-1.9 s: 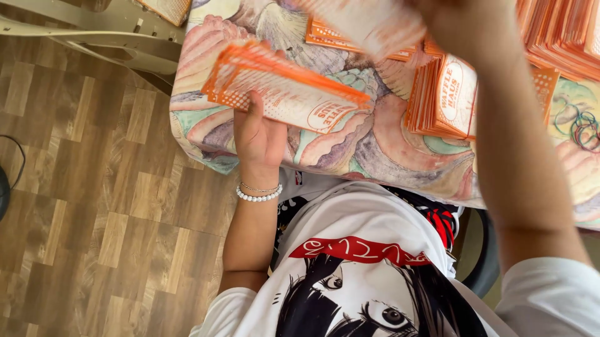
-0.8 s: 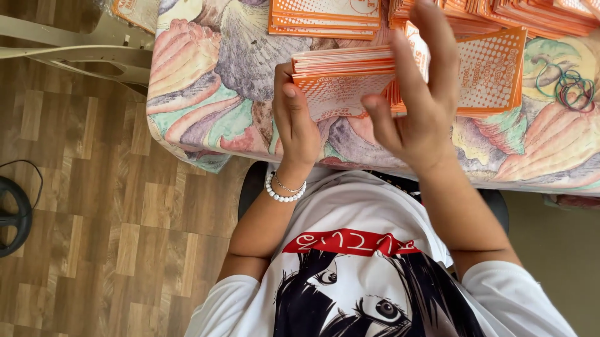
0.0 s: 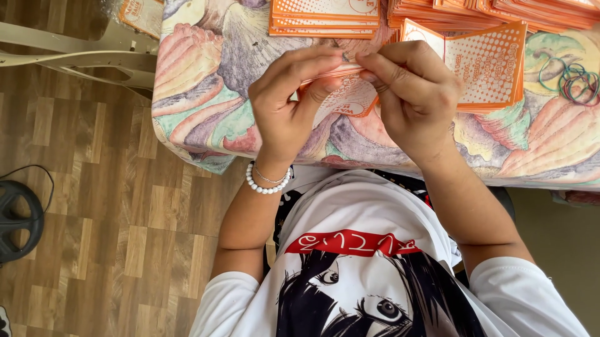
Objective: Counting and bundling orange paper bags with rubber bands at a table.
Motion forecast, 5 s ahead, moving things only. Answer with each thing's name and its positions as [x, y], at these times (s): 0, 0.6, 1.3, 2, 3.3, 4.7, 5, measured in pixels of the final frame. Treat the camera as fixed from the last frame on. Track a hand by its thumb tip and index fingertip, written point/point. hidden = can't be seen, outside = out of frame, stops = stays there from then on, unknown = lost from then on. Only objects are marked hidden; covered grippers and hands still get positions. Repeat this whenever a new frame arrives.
small stack of orange paper bags: [342, 89] [380, 183] [411, 140] [396, 133] [535, 73] [511, 61] [495, 62]
left hand: [336, 79]/[337, 64] [373, 194]/[363, 167] [355, 139]/[355, 154] [334, 126]/[351, 113] [420, 63]/[431, 73] [465, 75]/[463, 81] [456, 52]/[458, 52]
right hand: [373, 64]/[361, 55] [398, 158]/[369, 155] [473, 139]/[470, 82] [407, 133]/[423, 112] [520, 31]/[531, 45] [500, 22]/[535, 21] [476, 37]/[483, 48]

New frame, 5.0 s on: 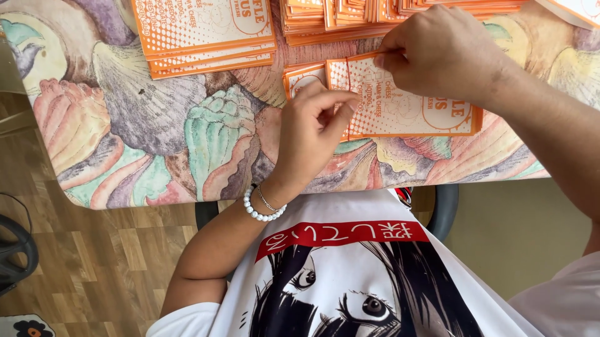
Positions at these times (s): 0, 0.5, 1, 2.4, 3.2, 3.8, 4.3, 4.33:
small stack of orange paper bags: [405, 96] [407, 96] [387, 94] hidden hidden hidden hidden hidden
thick banded bundle of orange paper bags: [309, 82] [323, 83] [321, 88] [358, 99] [357, 97] [365, 118] [376, 154] [376, 155]
left hand: [354, 104]/[359, 101] [346, 101]/[325, 72] [335, 102]/[319, 74] [299, 115]/[273, 73] [326, 116]/[263, 68] [314, 143]/[293, 75] [332, 181]/[305, 113] [335, 181]/[309, 115]
right hand: [389, 54]/[399, 65] [389, 58]/[397, 67] [367, 57]/[392, 43] [376, 132]/[391, 137] [408, 110]/[441, 62] [395, 135]/[451, 62] [401, 150]/[439, 100] [400, 148]/[435, 104]

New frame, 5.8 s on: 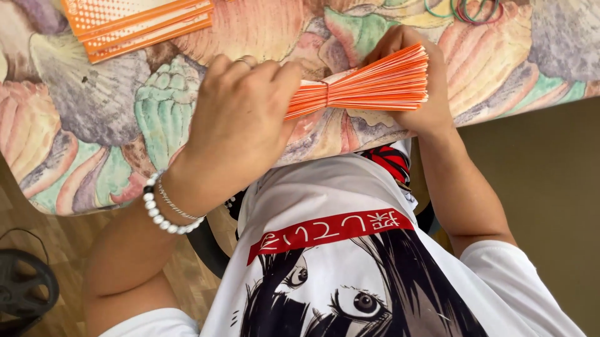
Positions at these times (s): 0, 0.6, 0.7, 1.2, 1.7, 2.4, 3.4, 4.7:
thick banded bundle of orange paper bags: [328, 94] [346, 69] [341, 67] [337, 63] [325, 105] [339, 100] [337, 97] [334, 99]
left hand: [295, 116]/[292, 86] [266, 93]/[266, 69] [268, 92]/[255, 58] [334, 99]/[319, 29] [290, 108]/[305, 92] [370, 131]/[396, 101] [372, 129]/[387, 118] [388, 150]/[401, 138]
right hand: [361, 81]/[391, 72] [452, 61]/[435, 10] [433, 62]/[430, 12] [350, 99]/[341, 44] [376, 73]/[354, 56] [416, 126]/[424, 120] [409, 139]/[426, 130] [406, 150]/[410, 137]

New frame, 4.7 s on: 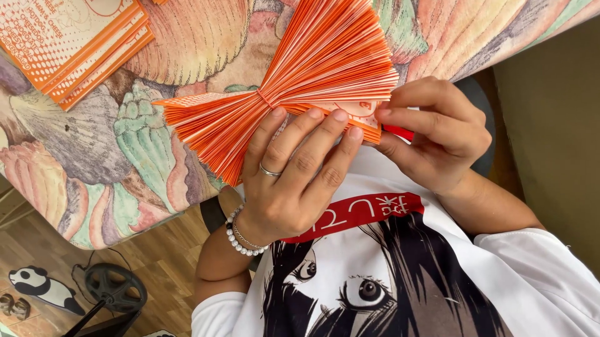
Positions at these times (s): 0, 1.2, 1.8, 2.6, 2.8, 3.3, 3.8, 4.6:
left hand: [345, 150]/[360, 130] [350, 138]/[358, 126] [348, 138]/[350, 136] [353, 140]/[358, 136] stops
right hand: [378, 137]/[382, 118] [405, 129]/[382, 107] [366, 118]/[403, 79] [388, 119]/[408, 97] [387, 119]/[406, 106] [387, 127]/[399, 102] [384, 129]/[388, 123] [373, 130]/[387, 100]

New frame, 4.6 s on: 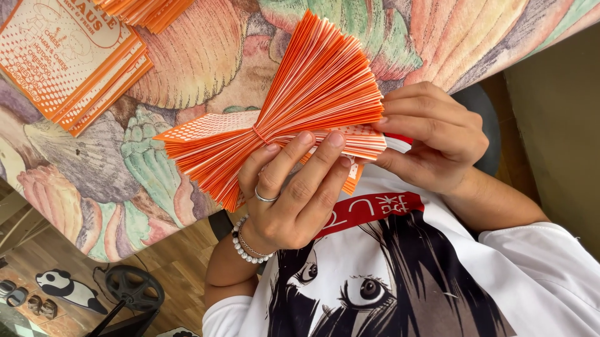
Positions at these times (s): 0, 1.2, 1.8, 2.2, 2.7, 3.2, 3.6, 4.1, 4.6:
left hand: [344, 166]/[349, 160] [328, 174]/[343, 164] [366, 204]/[351, 154] stops
right hand: [366, 154]/[378, 123] [379, 112]/[379, 90] [388, 130]/[397, 113] [378, 147]/[385, 137] [372, 153]/[381, 145] [379, 131]/[383, 119] [384, 131]/[384, 115] [397, 117]/[387, 111] [391, 125]/[395, 116]

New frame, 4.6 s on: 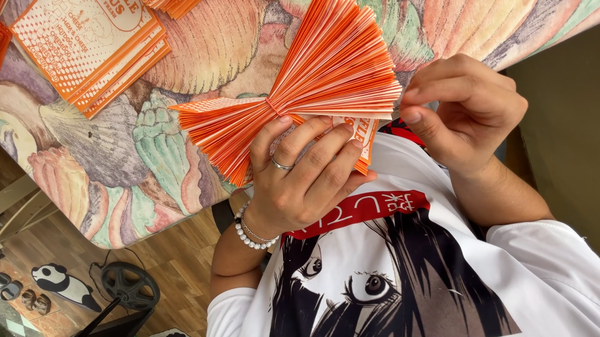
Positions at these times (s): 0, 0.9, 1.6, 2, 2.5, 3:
thick banded bundle of orange paper bags: [277, 106] [277, 108] [276, 106] [276, 107] [277, 107] [286, 118]
left hand: [377, 177]/[357, 145] [348, 144]/[355, 144] [349, 140]/[356, 140] [354, 140]/[356, 140] [358, 149]/[354, 149] [354, 157]/[357, 159]
right hand: [404, 105]/[408, 98] [377, 123]/[404, 98] [384, 112]/[401, 96] [388, 120]/[393, 113] [389, 127]/[413, 90] [395, 119]/[405, 109]

